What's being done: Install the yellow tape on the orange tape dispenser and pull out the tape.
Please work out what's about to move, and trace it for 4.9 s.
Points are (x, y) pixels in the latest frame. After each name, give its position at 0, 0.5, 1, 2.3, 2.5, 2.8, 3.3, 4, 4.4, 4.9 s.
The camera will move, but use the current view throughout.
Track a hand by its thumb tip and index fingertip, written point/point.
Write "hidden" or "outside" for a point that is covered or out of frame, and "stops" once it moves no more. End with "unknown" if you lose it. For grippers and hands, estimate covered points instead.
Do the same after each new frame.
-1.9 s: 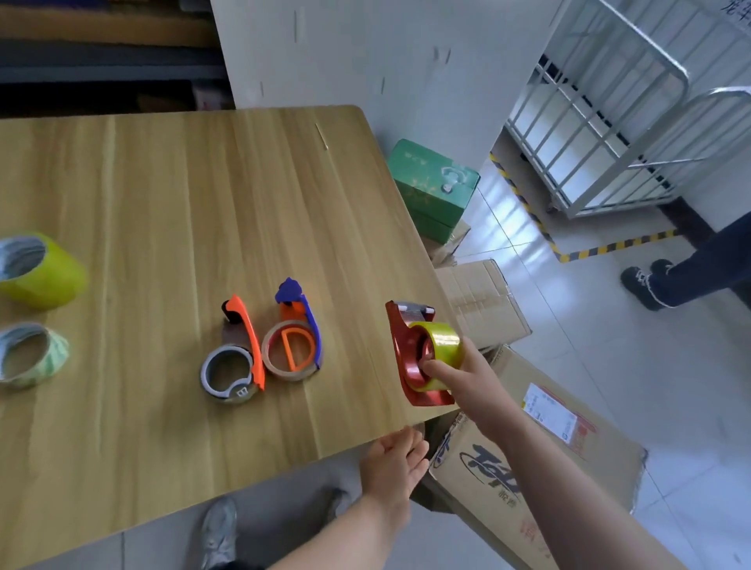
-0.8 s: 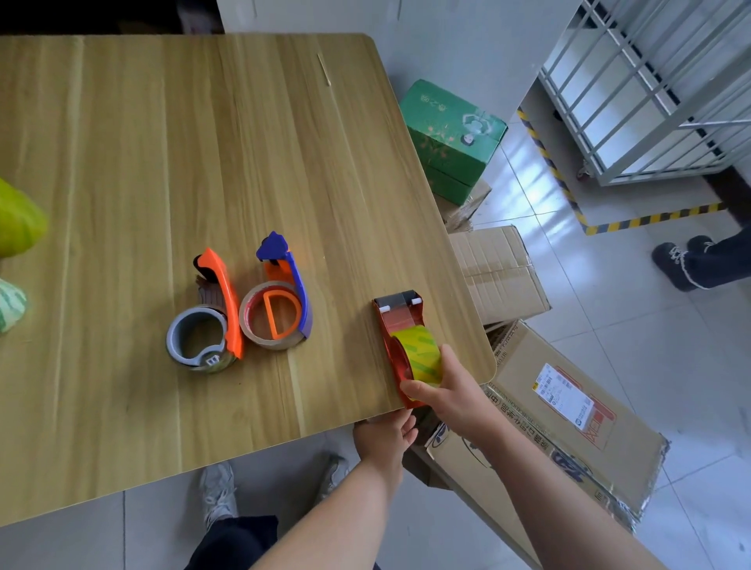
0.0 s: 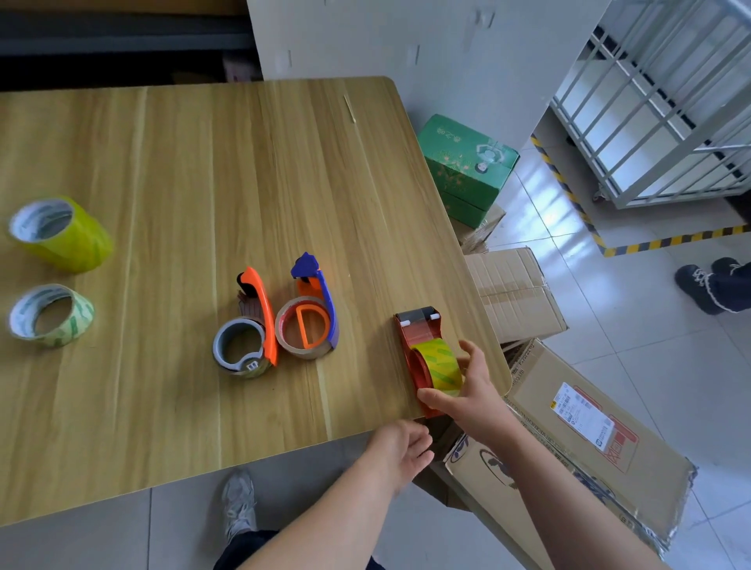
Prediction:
red tape dispenser with yellow tape: (427, 360) (449, 348) stops
orange and grey tape dispenser: (250, 324) (250, 324) (214, 319) outside outside outside outside outside outside (88, 264)
clear tape roll with green print: (242, 348) (242, 348) (211, 348) outside outside outside outside outside outside outside
left hand: (422, 434)/(425, 430) (289, 359)/(293, 356) (245, 372)/(226, 308) outside outside outside outside outside outside (20, 323)/outside
right hand: (418, 390)/(454, 339) (363, 336)/(378, 304) (274, 335)/(267, 342) outside outside outside outside (7, 213)/(38, 244) (99, 241)/(98, 274) (140, 240)/(177, 243)

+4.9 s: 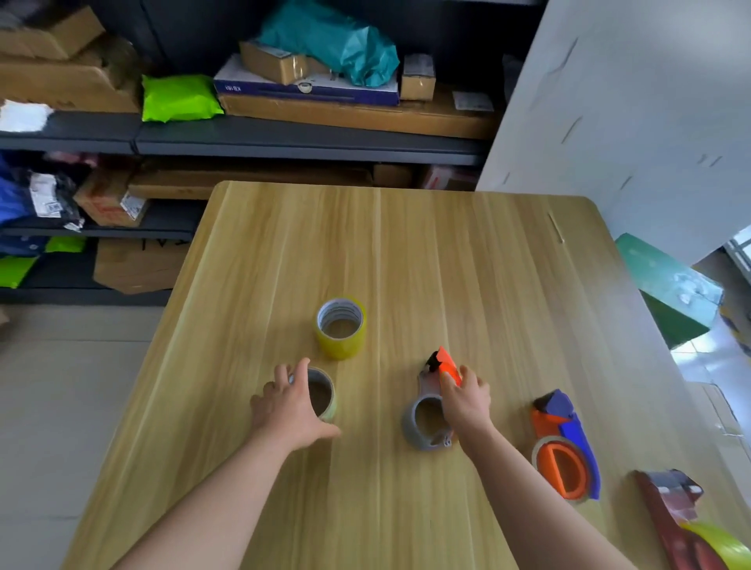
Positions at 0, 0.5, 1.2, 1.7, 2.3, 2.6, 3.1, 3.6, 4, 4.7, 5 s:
clear tape roll with green print: (313, 394) (295, 404) stops
yellow tape roll: (340, 323) (319, 331) (393, 351) (429, 386) (427, 414) (433, 421) (423, 420) (416, 419) stops
left hand: (343, 424)/(304, 359) (302, 347)/(313, 341) (368, 332)/(376, 309) (398, 365)/(403, 360) (370, 350)/(376, 361) (393, 377)/(386, 375) (408, 408)/(405, 405) (396, 393)/(399, 401) (396, 394)/(389, 391) (403, 386)/(389, 381) (408, 381)/(404, 396)
right hand: (444, 372)/(452, 371) (388, 357)/(386, 346) (419, 328)/(399, 333) (444, 352)/(422, 369) (438, 373)/(426, 397) (450, 391)/(437, 390) (472, 385)/(457, 386) (462, 399)/(456, 408) (436, 402)/(425, 406) (440, 409)/(437, 405) (443, 412)/(441, 405)

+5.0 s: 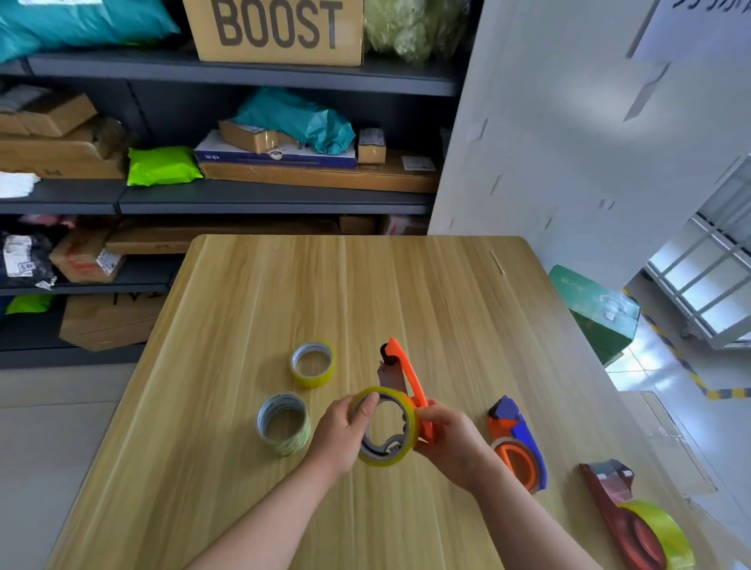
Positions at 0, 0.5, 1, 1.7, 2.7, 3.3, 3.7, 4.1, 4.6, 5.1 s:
orange and grey tape dispenser: (400, 396) (390, 406) (406, 404) (399, 412) (397, 401) (394, 396) (400, 392) (388, 399) (394, 397) (399, 394)
yellow tape roll: (384, 425) (379, 443) (403, 437) (413, 445) (422, 434) (412, 428) (418, 423) (409, 429) (418, 427) (424, 424)
left hand: (379, 388)/(378, 407) (387, 395)/(367, 418) (354, 419)/(374, 385) (338, 354)/(341, 360) (325, 302)/(311, 305) (310, 293)/(316, 294) (322, 325)/(325, 300) (371, 343)/(357, 279) (385, 331)/(360, 276) (386, 326)/(352, 277)
right hand: (412, 419)/(410, 412) (392, 424)/(396, 417) (420, 416)/(408, 416) (413, 401)/(398, 419) (419, 389)/(400, 410) (413, 385)/(391, 404) (421, 385)/(396, 402) (407, 389)/(383, 409) (414, 393)/(385, 407) (417, 388)/(387, 402)

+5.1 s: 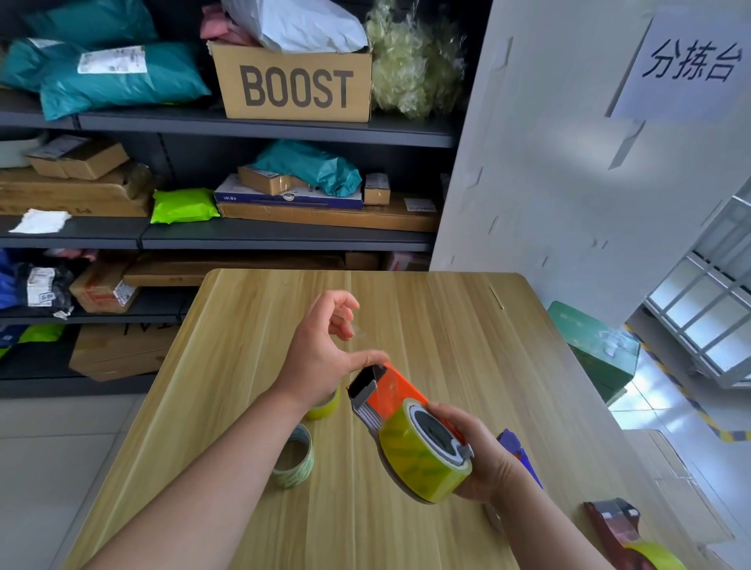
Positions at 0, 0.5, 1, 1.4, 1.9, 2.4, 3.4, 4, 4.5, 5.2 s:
orange and grey tape dispenser: (401, 420) (405, 420) (408, 418) (410, 413) (417, 411) (417, 409) (413, 419) (414, 418) (413, 421) (465, 436)
yellow tape roll: (425, 450) (429, 451) (431, 449) (432, 444) (440, 443) (438, 441) (432, 453) (431, 448) (430, 454) (494, 468)
left hand: (389, 356)/(359, 311) (388, 354)/(355, 309) (389, 352)/(354, 311) (386, 349)/(348, 310) (392, 343)/(355, 306) (392, 343)/(355, 301) (382, 358)/(353, 312) (370, 364)/(340, 321) (367, 376)/(336, 335) (342, 382)/(337, 372)
right hand: (418, 415)/(391, 430) (422, 415)/(393, 432) (428, 410)/(400, 425) (427, 410)/(398, 423) (433, 410)/(405, 421) (433, 406)/(405, 416) (435, 412)/(406, 430) (428, 414)/(400, 425) (435, 414)/(405, 431) (479, 422)/(455, 427)

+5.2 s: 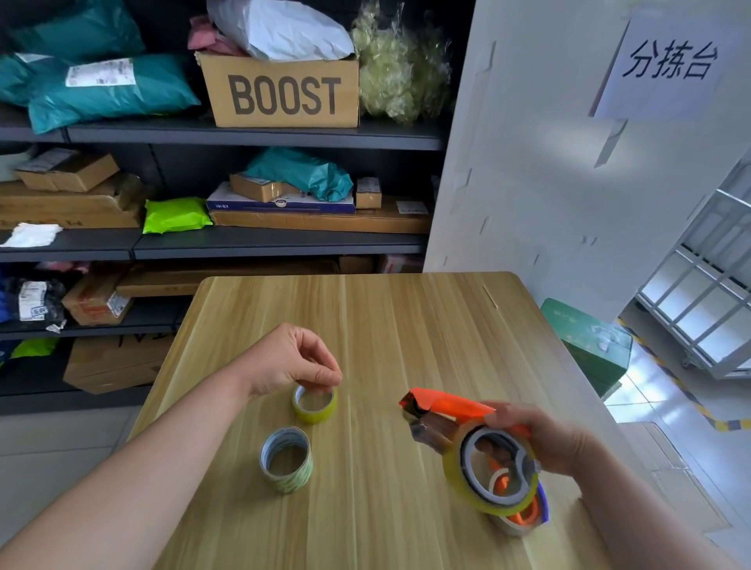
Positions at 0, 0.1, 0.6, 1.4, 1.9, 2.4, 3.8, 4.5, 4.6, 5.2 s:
orange and grey tape dispenser: (462, 436) (464, 439) (505, 455) (463, 404) (476, 377) (460, 369) (449, 356) (429, 357) (426, 350) (439, 368)
yellow tape roll: (490, 467) (488, 469) (525, 491) (481, 408) (468, 411) (454, 415) (427, 398) (430, 391) (430, 381) (450, 394)
left hand: (340, 385)/(334, 375) (332, 383)/(327, 373) (300, 340)/(291, 331) (347, 326)/(333, 289) (387, 389)/(390, 352) (429, 418)/(431, 398) (448, 404)/(421, 383) (425, 388)/(394, 383) (418, 379)/(389, 379) (428, 424)/(403, 407)
right hand: (474, 421)/(453, 427) (479, 437)/(457, 431) (530, 495)/(527, 461) (463, 419)/(476, 411) (469, 394)/(483, 400) (460, 399)/(451, 390) (453, 376)/(429, 369) (441, 388)/(420, 381) (455, 379)/(452, 371) (451, 374)/(443, 388)

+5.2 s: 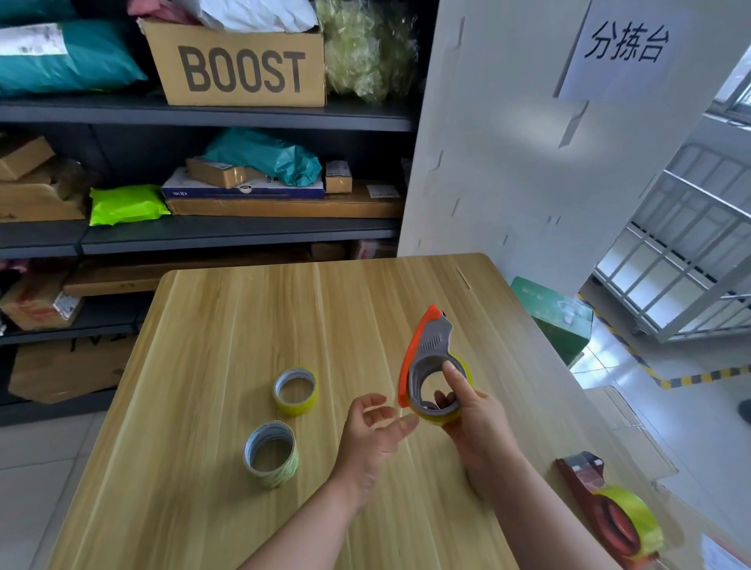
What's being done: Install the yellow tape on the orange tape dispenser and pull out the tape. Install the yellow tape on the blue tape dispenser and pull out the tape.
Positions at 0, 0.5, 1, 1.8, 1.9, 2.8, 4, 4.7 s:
orange and grey tape dispenser: (428, 362) (456, 408) (536, 479) (584, 518) (583, 517) (575, 523) (591, 554) (591, 554)
yellow tape roll: (440, 388) (476, 434) (555, 502) (575, 527) (572, 524) (564, 533) (587, 553) (587, 553)
blue and orange tape dispenser: (472, 459) (472, 459) (472, 459) (472, 459) (472, 459) (472, 459) (472, 459) (481, 475)
left hand: (420, 420)/(393, 403) (429, 485)/(426, 491) outside outside outside outside outside (529, 533)/(496, 458)
right hand: (440, 368)/(432, 382) (468, 413)/(468, 430) (544, 470)/(554, 494) (577, 521)/(591, 519) (575, 519)/(589, 519) (567, 531)/(577, 531) (583, 532)/(586, 500) (533, 484)/(520, 476)

